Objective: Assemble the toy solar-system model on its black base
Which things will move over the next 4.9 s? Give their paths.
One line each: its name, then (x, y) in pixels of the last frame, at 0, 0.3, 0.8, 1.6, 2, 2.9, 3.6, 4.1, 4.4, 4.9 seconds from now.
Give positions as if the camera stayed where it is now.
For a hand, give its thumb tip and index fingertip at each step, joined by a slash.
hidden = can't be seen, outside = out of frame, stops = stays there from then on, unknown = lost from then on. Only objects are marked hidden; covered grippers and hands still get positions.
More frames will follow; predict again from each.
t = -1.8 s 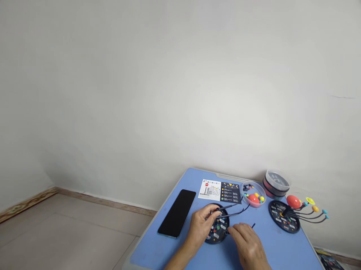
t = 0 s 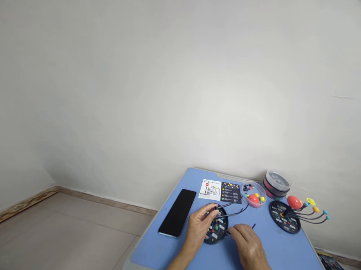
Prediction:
medium curved black rod with connector: (241, 231) (241, 231) (241, 231) (240, 231) (239, 226) (233, 211) (228, 208) (229, 211) (229, 212) (227, 214)
right hand: (239, 234)/(227, 231) (240, 235)/(228, 231) (239, 235)/(228, 231) (239, 234)/(227, 231) (237, 230)/(226, 227) (230, 214)/(221, 210) (221, 209)/(216, 209) (216, 214)/(209, 209) (217, 216)/(211, 213) (242, 208)/(242, 201)

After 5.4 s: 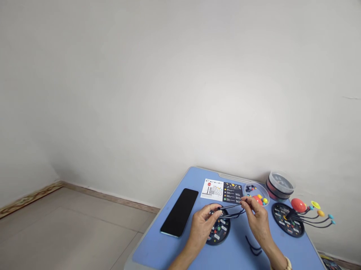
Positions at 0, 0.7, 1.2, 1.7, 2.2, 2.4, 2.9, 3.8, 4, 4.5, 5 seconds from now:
long curved black rod with connector: (232, 206) (232, 207) (233, 209) (233, 209) (234, 209) (235, 209) (232, 209) (222, 208) (224, 208) (220, 207) (220, 203)
left hand: (221, 211)/(221, 209) (221, 211)/(222, 210) (220, 212)/(222, 211) (219, 213)/(222, 213) (220, 212)/(221, 211) (221, 212)/(221, 211) (221, 212)/(222, 212) (214, 216)/(214, 212) (215, 216)/(215, 213) (211, 214)/(212, 211) (211, 211)/(211, 207)
right hand: (243, 202)/(241, 201) (242, 202)/(239, 200) (243, 204)/(240, 201) (244, 205)/(240, 204) (251, 204)/(250, 198) (247, 205)/(245, 199) (243, 203)/(240, 201) (254, 220)/(250, 218) (235, 224)/(225, 224) (224, 214)/(221, 222) (226, 209)/(219, 212)

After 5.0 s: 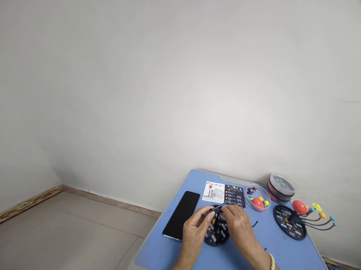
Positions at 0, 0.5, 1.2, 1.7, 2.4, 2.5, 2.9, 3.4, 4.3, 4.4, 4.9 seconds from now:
long curved black rod with connector: (222, 205) (228, 206) (237, 209) (237, 213) (237, 213) (237, 212) (237, 212) (236, 213) (237, 211) (237, 210) (239, 218)
medium curved black rod with connector: (239, 217) (249, 217) (264, 233) (265, 234) (264, 233) (264, 233) (264, 234) (272, 229) (229, 214) (228, 214) (240, 231)
left hand: (214, 213)/(214, 209) (218, 212)/(219, 208) (223, 210)/(224, 209) (223, 212)/(225, 212) (223, 213)/(224, 212) stops
right hand: (228, 211)/(221, 214) (256, 222)/(249, 216) (268, 233)/(263, 232) (269, 234)/(264, 233) (268, 234)/(263, 233) (269, 234)/(264, 233) (269, 234)/(263, 232) (275, 235)/(271, 228) (235, 223)/(226, 218) (236, 224)/(225, 218) (234, 232)/(225, 223)

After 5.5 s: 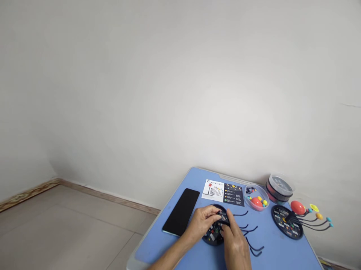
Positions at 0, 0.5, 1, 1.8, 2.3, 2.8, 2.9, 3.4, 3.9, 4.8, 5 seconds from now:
long curved black rod with connector: (236, 215) (232, 218) (233, 217) (226, 217) hidden hidden hidden hidden hidden hidden hidden
medium curved black rod with connector: (237, 231) (236, 235) (236, 239) (229, 213) (223, 211) (223, 210) (224, 210) (223, 210) (223, 210) (221, 212) (220, 213)
left hand: (221, 215)/(223, 214) (218, 220)/(218, 224) (219, 223)/(222, 221) (220, 220)/(224, 217) (217, 218)/(220, 223) (217, 220)/(220, 223) (217, 220)/(221, 222) (217, 220)/(220, 223) (217, 219)/(218, 224) (217, 219)/(221, 223) (218, 218)/(219, 226)
right hand: (228, 231)/(221, 227) (227, 231)/(219, 230) (228, 239)/(221, 238) (233, 214)/(227, 219) (229, 210)/(225, 218) (227, 210)/(225, 218) (227, 210)/(226, 219) (228, 209)/(226, 218) (226, 209)/(224, 216) (222, 210)/(221, 219) (222, 213)/(221, 220)

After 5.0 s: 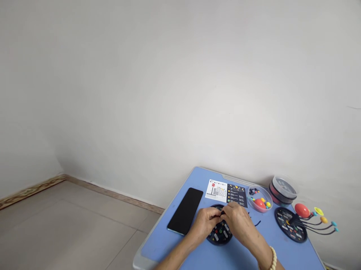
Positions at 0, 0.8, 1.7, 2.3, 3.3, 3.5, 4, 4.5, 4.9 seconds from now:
medium curved black rod with connector: (224, 214) (236, 216) stops
short curved black rod: (257, 248) (257, 248) (257, 248) (256, 244) (248, 241) (248, 247) (247, 244) (245, 237) (241, 232)
left hand: (223, 218)/(223, 226) (222, 218)/(224, 218) (223, 223)/(226, 220) (225, 222)/(228, 219) (247, 236)/(242, 235) (246, 238)/(241, 245) (249, 253)/(244, 230) (251, 235)/(246, 244) (249, 232)/(242, 242)
right hand: (226, 213)/(225, 220) (247, 216)/(243, 204) (263, 250)/(259, 244) (261, 243)/(261, 254) (258, 243)/(251, 252) (258, 250)/(249, 254) (256, 240)/(252, 239) (258, 221)/(254, 224) (249, 190)/(250, 192)

